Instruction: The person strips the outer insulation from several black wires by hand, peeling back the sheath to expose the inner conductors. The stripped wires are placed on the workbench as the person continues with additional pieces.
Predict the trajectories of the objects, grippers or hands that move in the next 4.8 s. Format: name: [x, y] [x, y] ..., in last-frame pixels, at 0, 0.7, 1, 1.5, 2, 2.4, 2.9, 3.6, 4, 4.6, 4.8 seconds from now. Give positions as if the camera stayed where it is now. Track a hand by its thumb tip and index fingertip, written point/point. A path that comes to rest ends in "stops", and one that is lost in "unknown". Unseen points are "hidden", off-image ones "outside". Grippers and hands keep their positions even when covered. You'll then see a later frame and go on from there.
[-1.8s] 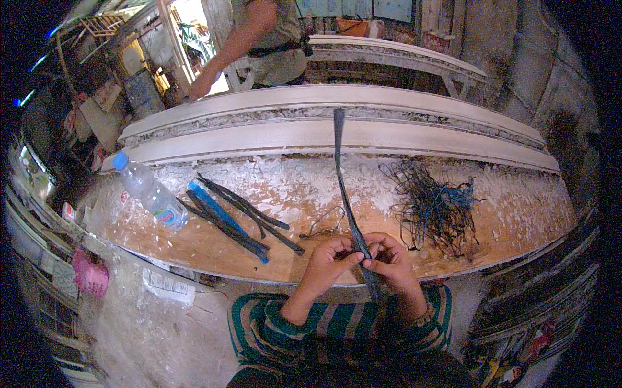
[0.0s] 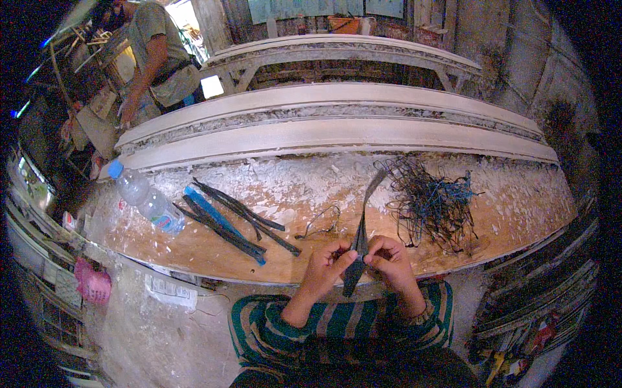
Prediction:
right hand: [366, 257]/[371, 258] [360, 257]/[365, 256] [365, 254]/[369, 256] [367, 251]/[373, 253] [366, 249]/[375, 255] [372, 243]/[377, 250] [360, 255]/[366, 259] stops

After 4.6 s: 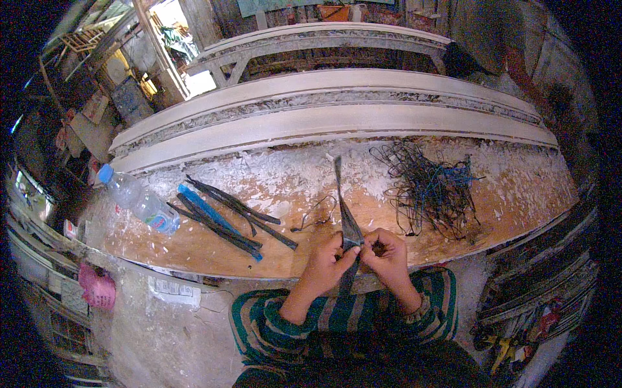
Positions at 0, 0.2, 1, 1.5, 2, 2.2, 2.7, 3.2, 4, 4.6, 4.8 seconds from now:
wide black plastic strip: [351, 238] [351, 237] [138, 279] [237, 235] [350, 237] [353, 236] [352, 238] [346, 238] [135, 275] [320, 230] [349, 239]
thin black plastic strand: hidden hidden [356, 247] [370, 217] stops
thin black plastic strand: hidden hidden hidden hidden hidden hidden hidden hidden [360, 234] [350, 225] [350, 225]
left hand: [358, 249]/[357, 244] [356, 248]/[357, 243] [128, 279]/[130, 263] [246, 246]/[245, 235] [355, 249]/[352, 236] [356, 251]/[352, 240] [350, 247]/[347, 244] [344, 249]/[346, 242] [127, 278]/[128, 264] [320, 236]/[321, 233] [346, 245]/[345, 235]
right hand: [362, 247]/[366, 248] [361, 248]/[365, 246] [364, 241]/[368, 241] [369, 228]/[379, 204] [357, 247]/[358, 245] [359, 248]/[361, 246] [359, 249]/[365, 248] [360, 247]/[365, 246] [361, 239]/[365, 241] [359, 239]/[361, 233] [354, 248]/[356, 244]

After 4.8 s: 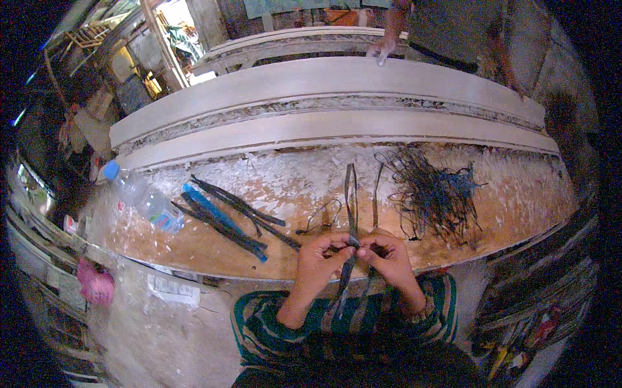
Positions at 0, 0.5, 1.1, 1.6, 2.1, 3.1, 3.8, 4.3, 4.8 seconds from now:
wide black plastic strip: [354, 242] [359, 241] [350, 242] [179, 252] [165, 256] [352, 285] [360, 250] [374, 230] [371, 153]
thin black plastic strand: hidden hidden hidden [363, 240] [356, 225] stops
left hand: [350, 248]/[349, 238] [354, 253]/[352, 248] [341, 251]/[344, 241] [160, 252]/[165, 235] [162, 256]/[169, 252] [316, 281]/[324, 267] [302, 254]/[301, 248] [298, 239]/[300, 233] [325, 230]/[322, 227]
right hand: [358, 251]/[360, 247] [361, 250]/[366, 251] [366, 249]/[369, 248] [369, 241]/[372, 242] [370, 233]/[369, 219] [393, 285]/[399, 286] [429, 253]/[428, 258] [468, 230]/[455, 220] [410, 238]/[408, 238]

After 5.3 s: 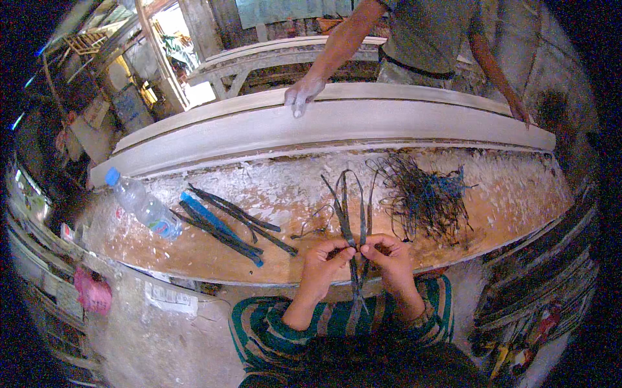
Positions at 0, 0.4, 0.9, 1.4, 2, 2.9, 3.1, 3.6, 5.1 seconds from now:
wide black plastic strip: [348, 175] [351, 180] [336, 199] [332, 214] [320, 213] [314, 217] [312, 221] [313, 240] [348, 222]
left hand: [352, 249]/[351, 244] [356, 255]/[354, 244] [359, 255]/[355, 243] [349, 248]/[350, 248] [341, 244]/[343, 244] [343, 245]/[345, 244] [345, 246]/[346, 245] [347, 255]/[345, 252] [348, 258]/[346, 257]
right hand: [361, 248]/[364, 247] [361, 246]/[366, 245] [360, 245]/[366, 244] [355, 252]/[359, 249] [356, 260]/[350, 253] [356, 252]/[354, 244] [356, 251]/[355, 246] [353, 256]/[358, 258] [358, 273]/[358, 270]

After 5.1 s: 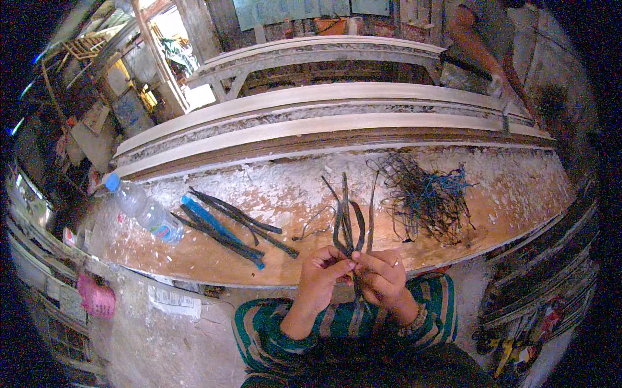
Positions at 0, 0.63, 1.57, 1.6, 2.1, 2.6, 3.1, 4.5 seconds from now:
wide black plastic strip: [349, 223] [386, 233] [367, 244] [367, 244] [358, 279] [373, 250] [359, 270] [345, 275]
left hand: [349, 259]/[347, 258] [351, 262]/[339, 255] [349, 267]/[342, 258] [350, 268]/[344, 259] [355, 278]/[341, 260] [349, 274]/[335, 256] [354, 271]/[339, 254] [331, 258]/[330, 259]
right hand: [359, 274]/[359, 271] [362, 275]/[357, 272] [361, 267]/[363, 263] [361, 267]/[363, 264] [363, 270]/[366, 267] [365, 274]/[365, 265] [359, 275]/[364, 273] [347, 284]/[366, 280]

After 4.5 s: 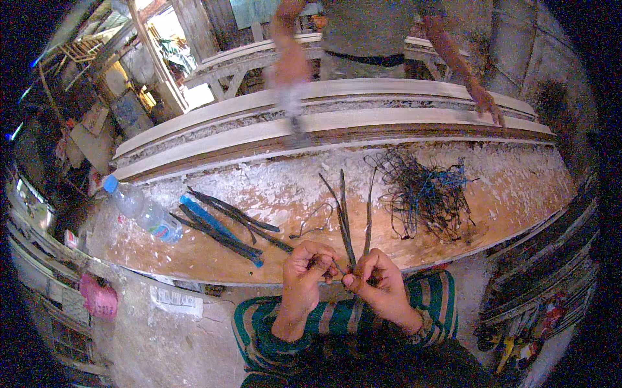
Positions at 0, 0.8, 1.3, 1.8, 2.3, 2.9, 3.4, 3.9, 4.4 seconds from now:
wide black plastic strip: [342, 273] [372, 257] [349, 266] [379, 262] [312, 269] [384, 277] [329, 268] [345, 277] [348, 261]
left hand: [329, 256]/[327, 257] [345, 269]/[340, 248] [335, 259]/[326, 240] [355, 283]/[349, 269] [306, 239]/[298, 237] [370, 309]/[365, 301] [311, 248]/[305, 247] [338, 276]/[334, 274] [327, 264]/[315, 264]
right hand: [345, 282]/[364, 278] [384, 257]/[391, 250] [379, 286]/[376, 275] [399, 248]/[397, 237] [336, 321]/[328, 309] [392, 246]/[401, 245] [363, 296]/[358, 287] [365, 300]/[366, 295] [377, 260]/[375, 251]

